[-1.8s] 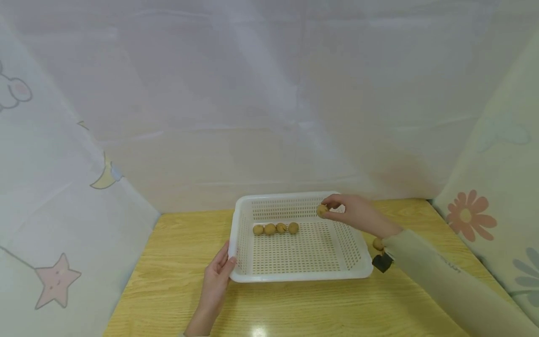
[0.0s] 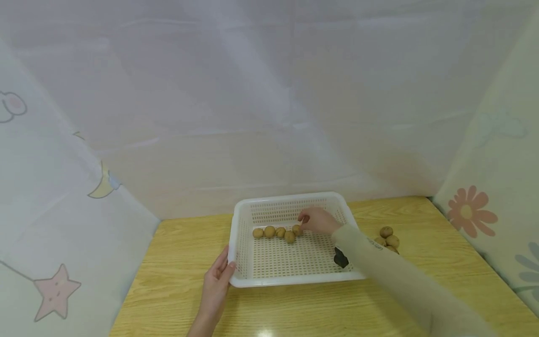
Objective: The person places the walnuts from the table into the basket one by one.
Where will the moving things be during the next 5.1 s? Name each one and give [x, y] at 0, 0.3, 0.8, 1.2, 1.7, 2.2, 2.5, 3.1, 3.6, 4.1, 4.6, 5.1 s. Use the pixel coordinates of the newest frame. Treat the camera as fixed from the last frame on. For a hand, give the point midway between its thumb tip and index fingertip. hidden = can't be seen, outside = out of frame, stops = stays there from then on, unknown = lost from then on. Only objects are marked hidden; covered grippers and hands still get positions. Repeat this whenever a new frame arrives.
brown walnut: [392, 242] [392, 242] [392, 242] [392, 242] [392, 242] [392, 242] [391, 240] [391, 240] [392, 238] [385, 234] [358, 220] [321, 216]
right hand: [304, 226] [308, 220] [325, 216] [352, 221] [383, 230] [395, 237] [397, 240] [400, 241] [400, 238] [394, 233] [366, 221] [328, 216]

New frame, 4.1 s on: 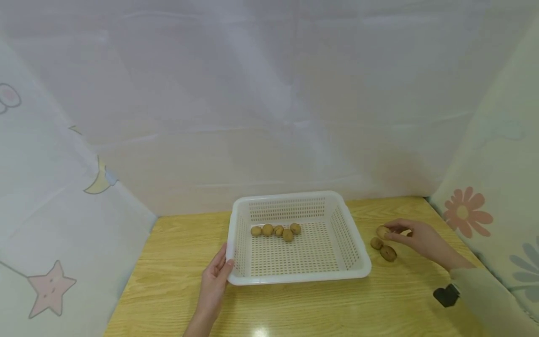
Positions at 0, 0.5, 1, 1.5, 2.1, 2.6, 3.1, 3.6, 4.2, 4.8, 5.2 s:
brown walnut: [383, 233] [356, 220] [320, 215] [297, 212] [287, 222] stops
right hand: [391, 232] [364, 220] [327, 215] [303, 212] [292, 220] [294, 221] [302, 214] [327, 216] [370, 222] [395, 241] [399, 252]

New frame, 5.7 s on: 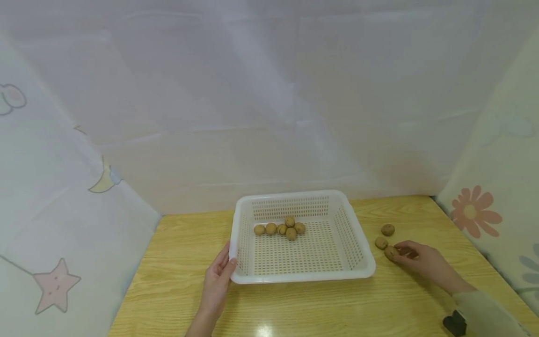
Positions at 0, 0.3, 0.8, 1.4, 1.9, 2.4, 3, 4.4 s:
brown walnut: [392, 253] [393, 254] [394, 248] [376, 232] [338, 216] [310, 209] [302, 217] [300, 224]
right hand: [401, 254] [403, 254] [404, 249] [386, 234] [346, 217] [318, 210] [308, 216] [317, 210]

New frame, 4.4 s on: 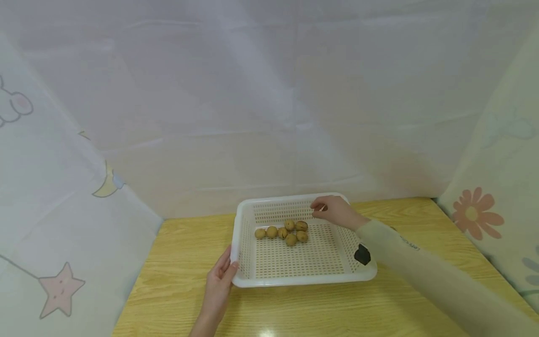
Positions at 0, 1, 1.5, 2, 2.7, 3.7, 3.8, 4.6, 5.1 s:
brown walnut: [389, 233] [389, 233] [389, 233] [388, 230] [385, 232] [372, 223] [367, 222] [317, 217] [300, 225]
right hand: [318, 213] [380, 222] [397, 227] [396, 230] [392, 231] [379, 223] [374, 222] [322, 218] [305, 225]

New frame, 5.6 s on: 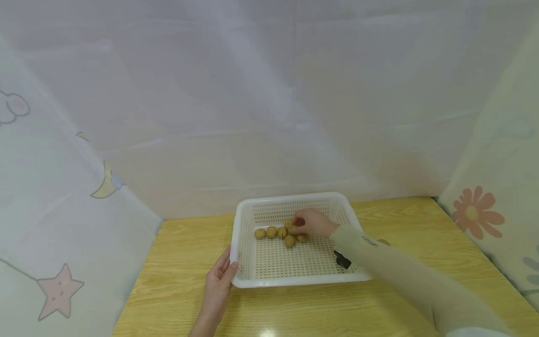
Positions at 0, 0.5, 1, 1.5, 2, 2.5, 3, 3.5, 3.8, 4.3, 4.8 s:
brown walnut: [384, 242] [384, 242] [384, 242] [384, 242] [384, 242] [383, 245] [381, 247] [381, 241] [379, 236] [359, 224] [318, 219]
right hand: [298, 230] [302, 225] [315, 218] [345, 218] [377, 231] [386, 245] [386, 247] [387, 242] [386, 236] [365, 225] [324, 222]

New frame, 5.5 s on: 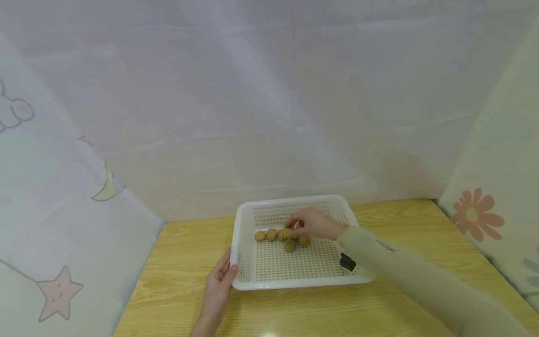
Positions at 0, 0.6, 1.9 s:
brown walnut: [286, 233] [282, 242] [283, 250]
right hand: [293, 234] [286, 244] [342, 219]

